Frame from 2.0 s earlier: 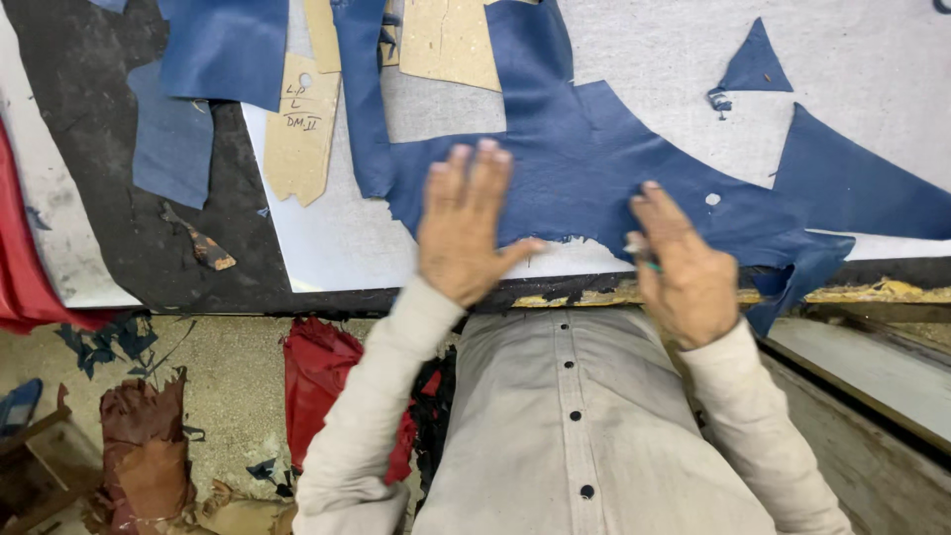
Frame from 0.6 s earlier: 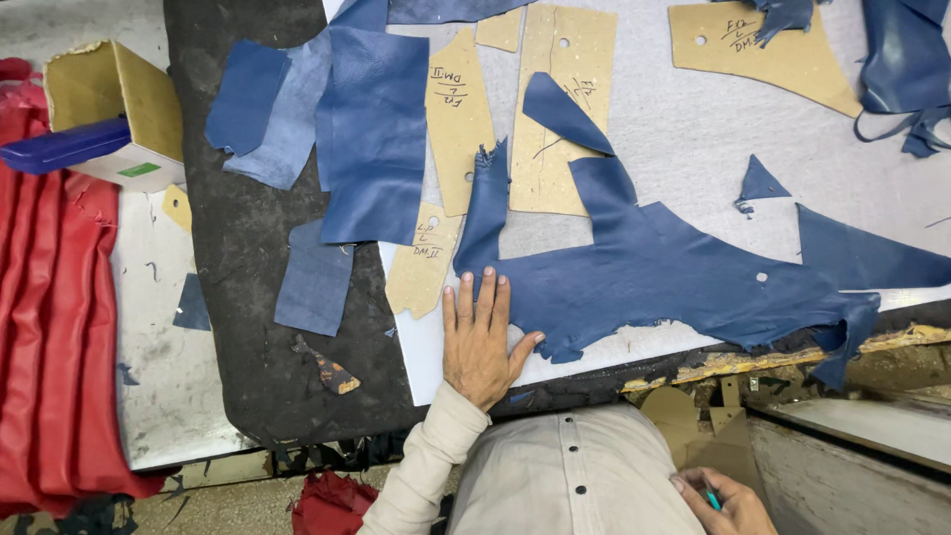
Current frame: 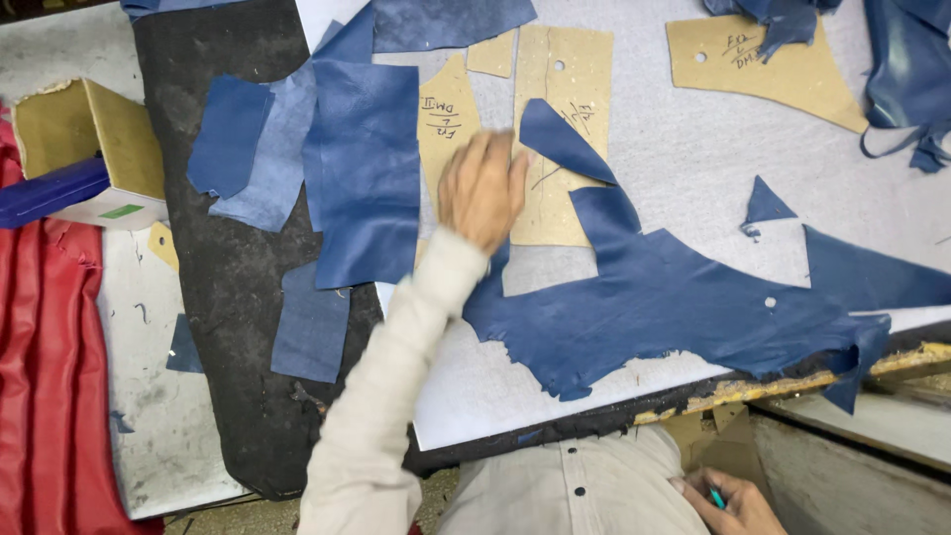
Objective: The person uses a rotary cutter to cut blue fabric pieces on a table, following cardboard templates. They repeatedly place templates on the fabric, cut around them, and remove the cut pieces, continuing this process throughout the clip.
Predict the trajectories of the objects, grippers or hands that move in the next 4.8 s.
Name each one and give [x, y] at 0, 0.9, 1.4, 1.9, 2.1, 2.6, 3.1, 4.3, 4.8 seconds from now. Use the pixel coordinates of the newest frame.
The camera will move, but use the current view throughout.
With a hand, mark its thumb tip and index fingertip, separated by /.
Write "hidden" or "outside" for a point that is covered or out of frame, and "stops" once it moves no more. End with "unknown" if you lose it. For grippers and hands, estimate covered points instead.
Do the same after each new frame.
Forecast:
curved cardboard template marked F/S L DM II: [762, 67] [637, 106] [581, 123] [733, 190] [845, 220] [616, 318] [632, 320] [647, 306] [637, 304]
teal-handled cutter: [715, 498] hidden hidden [777, 302] [914, 366] [697, 298] [754, 393] stops
left hand: [526, 153]/[513, 129] [523, 140]/[514, 140] [627, 219]/[614, 231] [580, 389]/[541, 323] [540, 372]/[500, 324] [532, 356]/[518, 337] [516, 369]/[503, 336] [530, 356]/[531, 304] [528, 355]/[533, 303]
right hand: [664, 473]/[669, 485] [428, 73]/[424, 106] [644, 232]/[619, 255] [742, 279]/[745, 269] [880, 327]/[867, 306] [685, 316]/[687, 302] [751, 382]/[740, 342] [749, 388]/[735, 329] [747, 387]/[734, 330]

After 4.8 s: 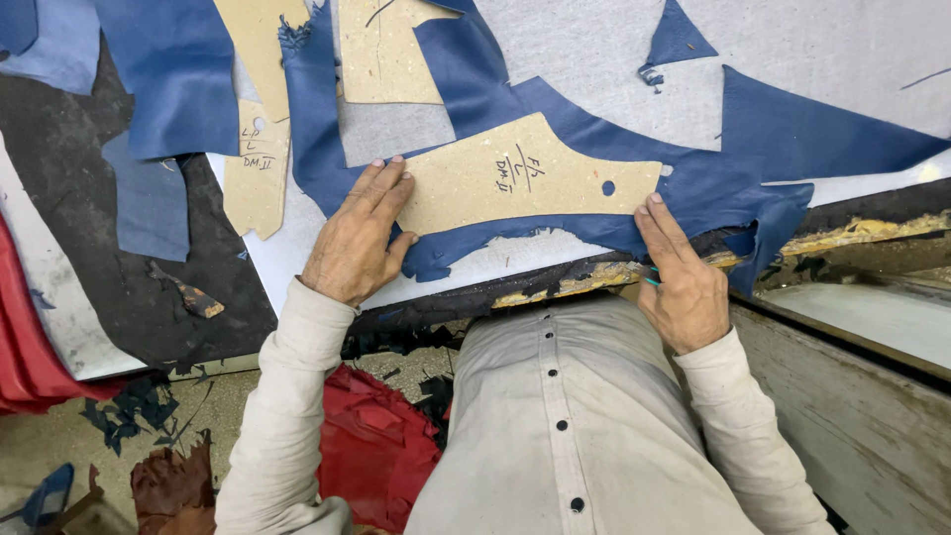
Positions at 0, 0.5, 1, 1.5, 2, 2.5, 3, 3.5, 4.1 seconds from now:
curved cardboard template marked F/S L DM II: [513, 175] [515, 179] [716, 78] [750, 59] [739, 65] [722, 45] [743, 51] [511, 180] [508, 184]
teal-handled cutter: [651, 278] [657, 284] [830, 238] [828, 212] [828, 212] [809, 221] [834, 256] [690, 215] [665, 271]
left hand: [410, 238]/[407, 178] [411, 242]/[401, 183] [497, 245]/[426, 148] [604, 315]/[526, 213] [621, 229]/[516, 139] [578, 236]/[504, 143] [401, 240]/[320, 184] [420, 257]/[397, 194] [415, 260]/[392, 196]
right hand: [654, 275]/[641, 209] [651, 273]/[647, 211] [876, 167]/[868, 181] [823, 167]/[840, 182] [822, 164]/[819, 172] [819, 163]/[821, 177] [903, 193]/[891, 220] [649, 191]/[650, 189] [664, 260]/[657, 212]

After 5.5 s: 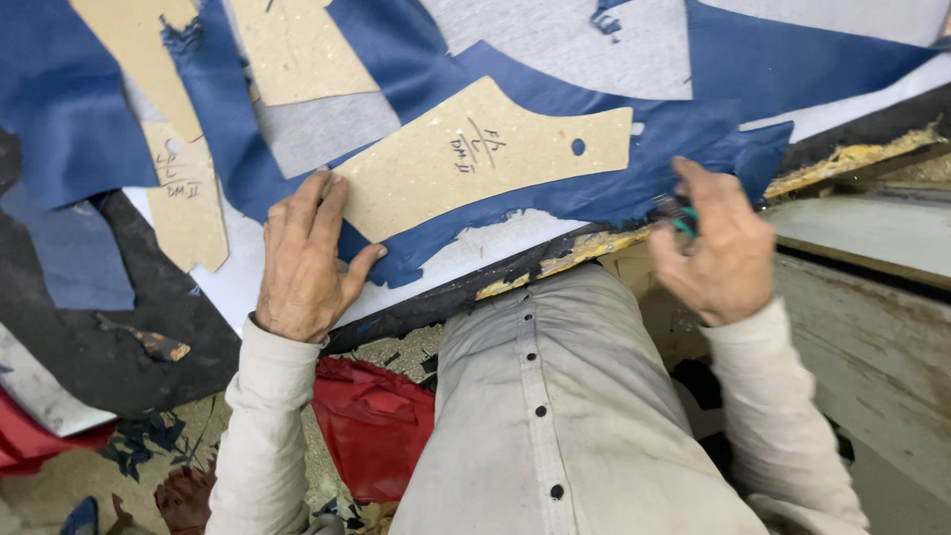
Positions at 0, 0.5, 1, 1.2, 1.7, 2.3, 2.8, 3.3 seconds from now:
teal-handled cutter: [681, 220] [427, 228] [538, 210] [710, 175] [649, 144] [648, 143] [508, 89] hidden
left hand: [379, 253]/[340, 178] [445, 146]/[493, 116] [415, 189]/[481, 141] [403, 171]/[473, 142] [549, 191]/[595, 142] [553, 222]/[556, 148] [570, 293]/[539, 178] [563, 300]/[535, 167]
right hand: [671, 216]/[680, 158] [449, 242]/[411, 227] [490, 232]/[476, 214] [667, 181]/[647, 161] [642, 162]/[655, 132] [643, 156]/[648, 131] [528, 107]/[517, 76] [606, 157]/[569, 128]

